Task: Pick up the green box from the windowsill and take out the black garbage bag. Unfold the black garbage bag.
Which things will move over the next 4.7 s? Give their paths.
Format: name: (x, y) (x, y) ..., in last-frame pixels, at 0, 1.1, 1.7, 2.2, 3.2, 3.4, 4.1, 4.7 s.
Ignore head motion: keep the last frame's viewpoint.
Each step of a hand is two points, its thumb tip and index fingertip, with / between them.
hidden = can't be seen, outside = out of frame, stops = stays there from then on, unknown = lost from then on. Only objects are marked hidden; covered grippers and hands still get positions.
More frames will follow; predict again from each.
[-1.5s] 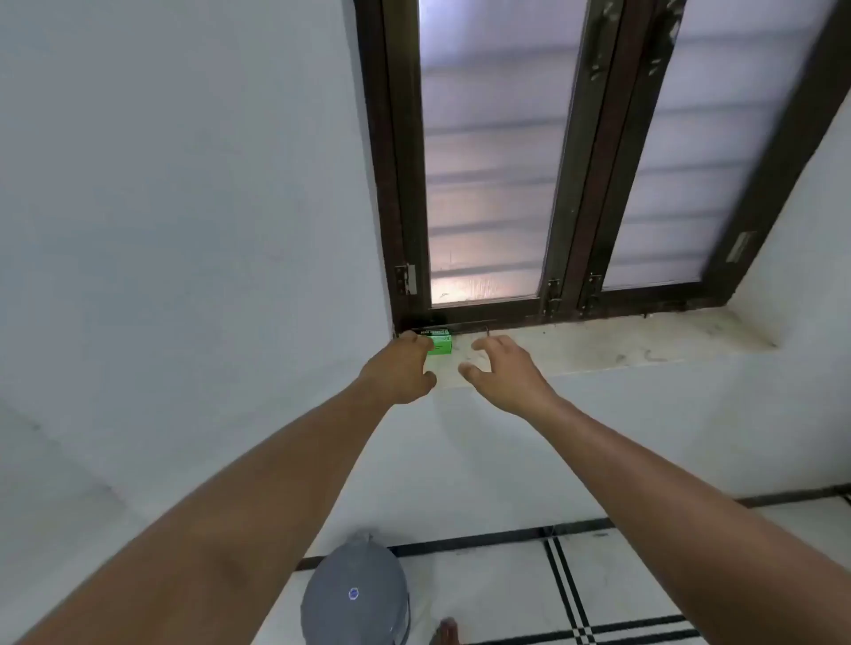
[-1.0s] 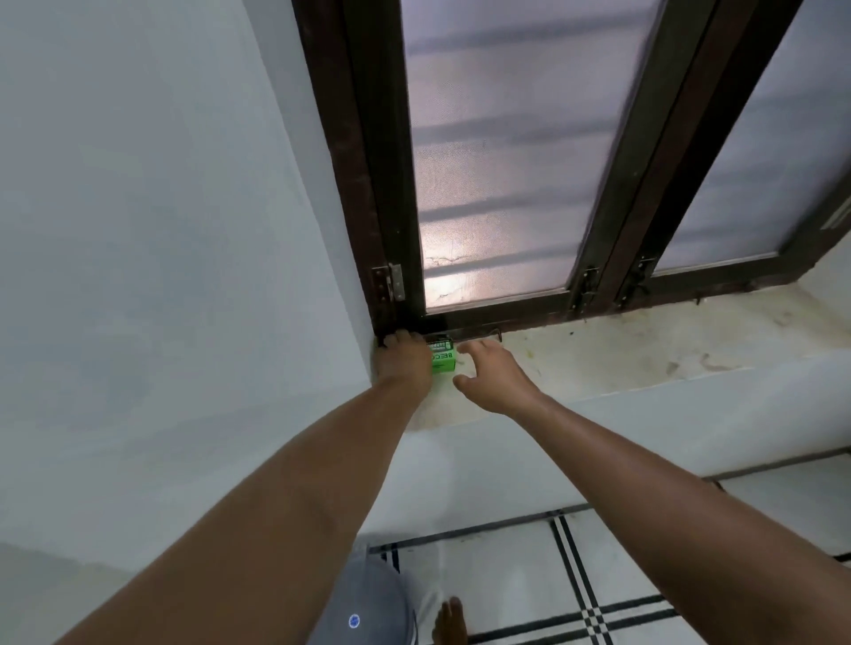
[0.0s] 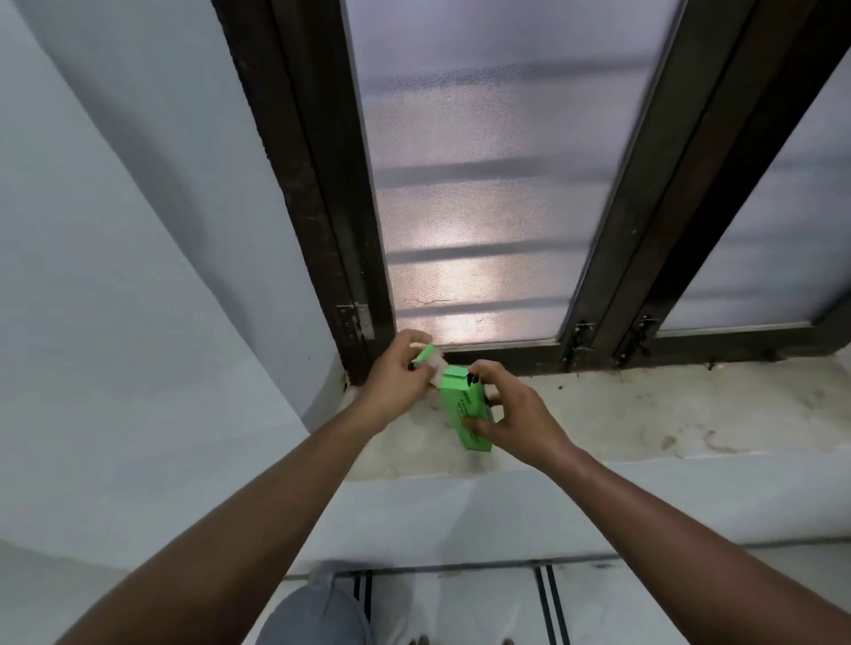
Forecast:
green cardboard box: (465, 408) (472, 407) (450, 395) (447, 362) (392, 411) stops
roll of black garbage bags: hidden hidden hidden (506, 396) (457, 396) (452, 406) (442, 415) (450, 407)
single black garbage bag: hidden hidden hidden hidden hidden hidden (487, 436) (498, 421)
left hand: (433, 366)/(436, 343) (481, 386)/(475, 365) (466, 400)/(454, 343) (475, 382)/(517, 360) (462, 391)/(464, 385) (457, 397)/(465, 399) (453, 397)/(469, 404) (462, 389)/(483, 395)
right hand: (470, 425)/(468, 373) (463, 420)/(472, 352) (480, 379)/(474, 363) (501, 377)/(478, 385) (480, 398)/(487, 364) (490, 402)/(472, 389) (468, 402)/(472, 398) (485, 396)/(504, 392)

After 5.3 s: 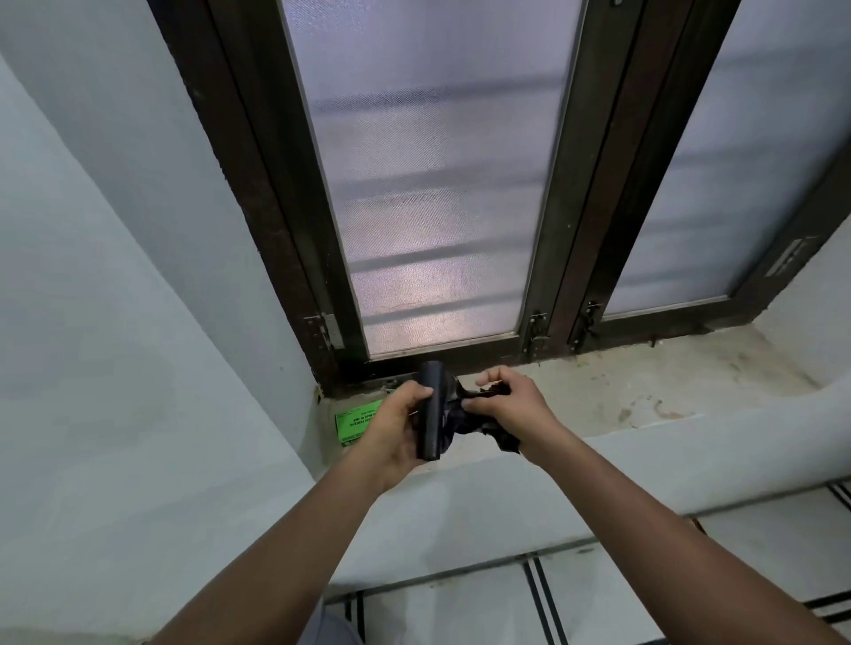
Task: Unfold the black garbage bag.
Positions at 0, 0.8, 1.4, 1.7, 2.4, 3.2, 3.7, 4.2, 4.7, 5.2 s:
roll of black garbage bags: (431, 410) (431, 411) (439, 418) (441, 422) (446, 422) (450, 413) (434, 394) (449, 393) (439, 400) (427, 397)
single black garbage bag: (480, 416) (485, 422) (495, 427) (491, 432) (498, 425) (507, 439) (492, 426) (487, 414) (483, 432) (477, 427)
left hand: (430, 394)/(447, 399) (442, 393)/(452, 396) (446, 398)/(463, 407) (464, 405)/(464, 406) (466, 418)/(468, 416) (468, 409)/(462, 394) (453, 386)/(448, 373) (467, 389)/(462, 384) (458, 387)/(447, 385) (441, 385)/(435, 386)
right hand: (462, 405)/(479, 396) (469, 399)/(479, 390) (482, 409)/(488, 411) (485, 412)/(479, 380) (483, 406)/(503, 382) (489, 420)/(485, 420) (485, 403)/(477, 401) (493, 403)/(472, 400) (476, 409)/(479, 403) (461, 399)/(456, 395)

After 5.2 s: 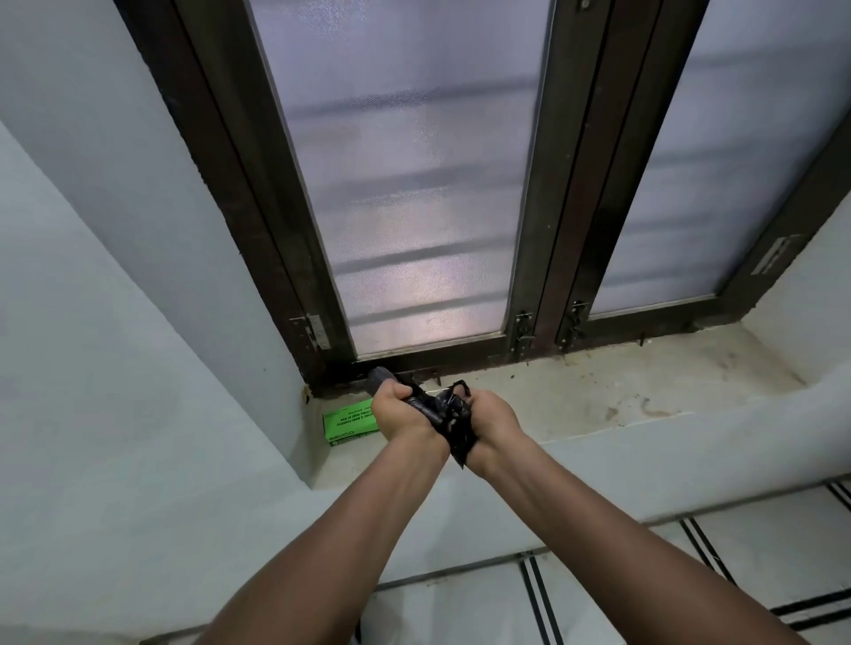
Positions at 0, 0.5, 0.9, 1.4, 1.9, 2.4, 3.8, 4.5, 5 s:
roll of black garbage bags: (408, 398) (419, 376) (418, 380) (420, 370) (423, 362) (404, 351) (413, 409) (470, 391) (462, 388)
single black garbage bag: (459, 427) (487, 415) (500, 417) (489, 417) (492, 411) (492, 406) (471, 411) (465, 437) (465, 437)
left hand: (421, 386)/(417, 387) (436, 375)/(439, 372) (444, 384)/(443, 375) (451, 395)/(447, 381) (457, 372)/(474, 369) (434, 357)/(427, 358) (430, 429)/(421, 418) (475, 391)/(474, 377) (472, 405)/(446, 392)
right hand: (443, 400)/(438, 395) (459, 408)/(458, 406) (466, 406)/(458, 398) (468, 383)/(467, 405) (479, 372)/(475, 363) (473, 352)/(472, 366) (500, 400)/(470, 379) (488, 365)/(475, 377) (484, 400)/(473, 373)

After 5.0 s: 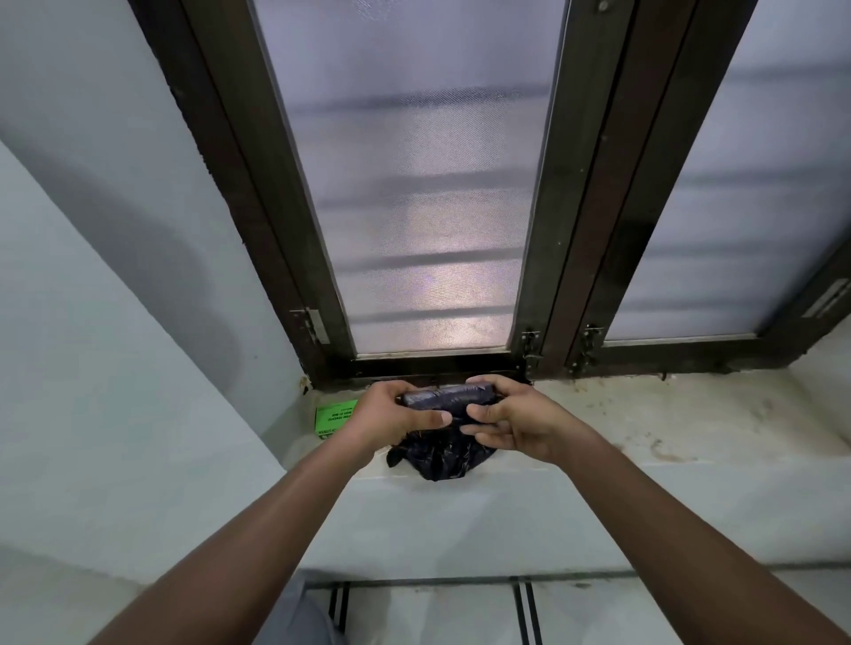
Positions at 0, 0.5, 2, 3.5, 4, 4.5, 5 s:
green cardboard box: (340, 416) (340, 416) (356, 384) (426, 403) stops
roll of black garbage bags: (448, 400) (433, 379) (424, 365) (429, 392) hidden hidden hidden
left hand: (453, 420)/(431, 403) (409, 393)/(409, 368) (338, 350)/(336, 342) (443, 411)/(430, 360) (424, 385)/(429, 379) (430, 405)/(429, 380) (426, 415)/(415, 380)
right hand: (468, 417)/(462, 386) (463, 385)/(456, 367) (435, 371)/(431, 358) (455, 373)/(451, 362) (450, 373)/(446, 365) (439, 367)/(437, 367) (416, 388)/(423, 375)

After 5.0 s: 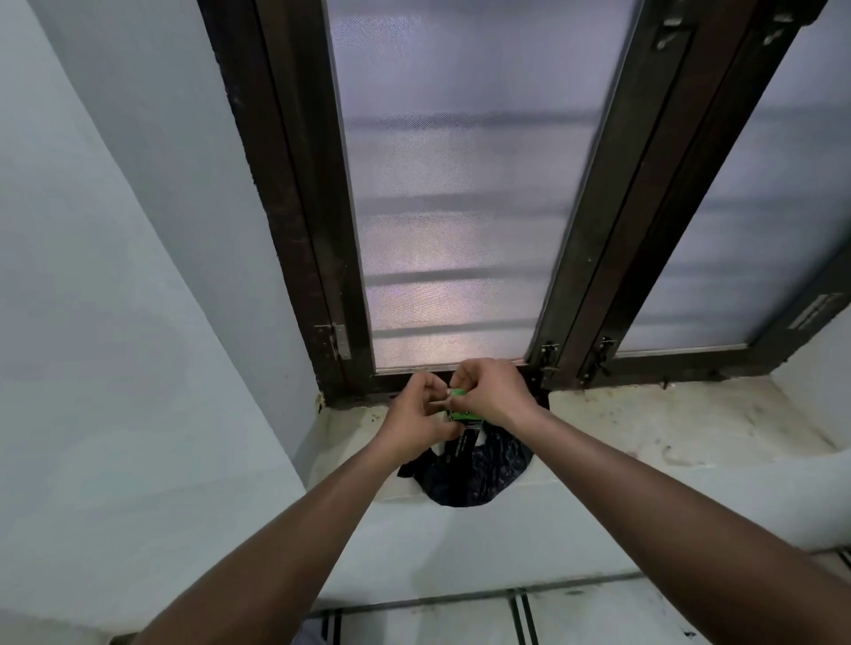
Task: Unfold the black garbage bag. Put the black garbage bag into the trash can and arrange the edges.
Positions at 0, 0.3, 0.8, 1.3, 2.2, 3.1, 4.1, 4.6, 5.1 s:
green cardboard box: (463, 422) (462, 423) (423, 396) (380, 428) (364, 436) stops
single black garbage bag: (480, 467) (480, 467) (480, 467) (480, 467) (496, 454) (425, 582) outside outside hidden
left hand: (459, 431)/(446, 395) (455, 428)/(456, 397) (400, 363)/(383, 385) (341, 437)/(343, 431) (414, 423)/(412, 430) (427, 511)/(420, 514) outside outside outside
right hand: (447, 403)/(454, 390) (464, 395)/(473, 374) (444, 415)/(454, 396) (405, 426)/(411, 418) (439, 489)/(440, 447) (424, 576)/(411, 558) outside outside outside

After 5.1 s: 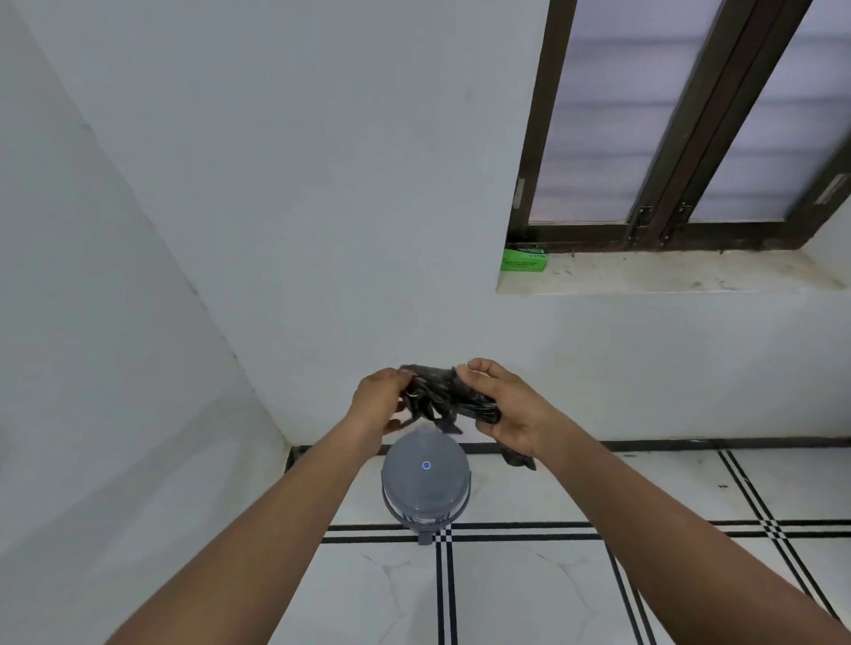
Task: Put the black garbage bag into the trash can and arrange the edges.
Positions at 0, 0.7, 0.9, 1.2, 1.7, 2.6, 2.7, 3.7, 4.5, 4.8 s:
single black garbage bag: (449, 398) (399, 406) (407, 393) (412, 421) (417, 398) (417, 364) (433, 356) (415, 442) (378, 449) (383, 431)
left hand: (409, 376)/(417, 385) (363, 419)/(355, 378) (317, 405)/(338, 385) (339, 422)/(370, 400) (314, 417)/(333, 390) (351, 392)/(341, 338) (354, 422)/(353, 375) (336, 428)/(328, 391) (312, 440)/(310, 409) (330, 420)/(322, 392)
right hand: (453, 371)/(460, 371) (459, 410)/(434, 405) (487, 404)/(463, 388) (467, 399)/(482, 405) (517, 401)/(506, 396) (490, 381)/(492, 335) (492, 411)/(488, 374) (479, 412)/(464, 407) (449, 430)/(454, 429) (442, 406)/(440, 392)

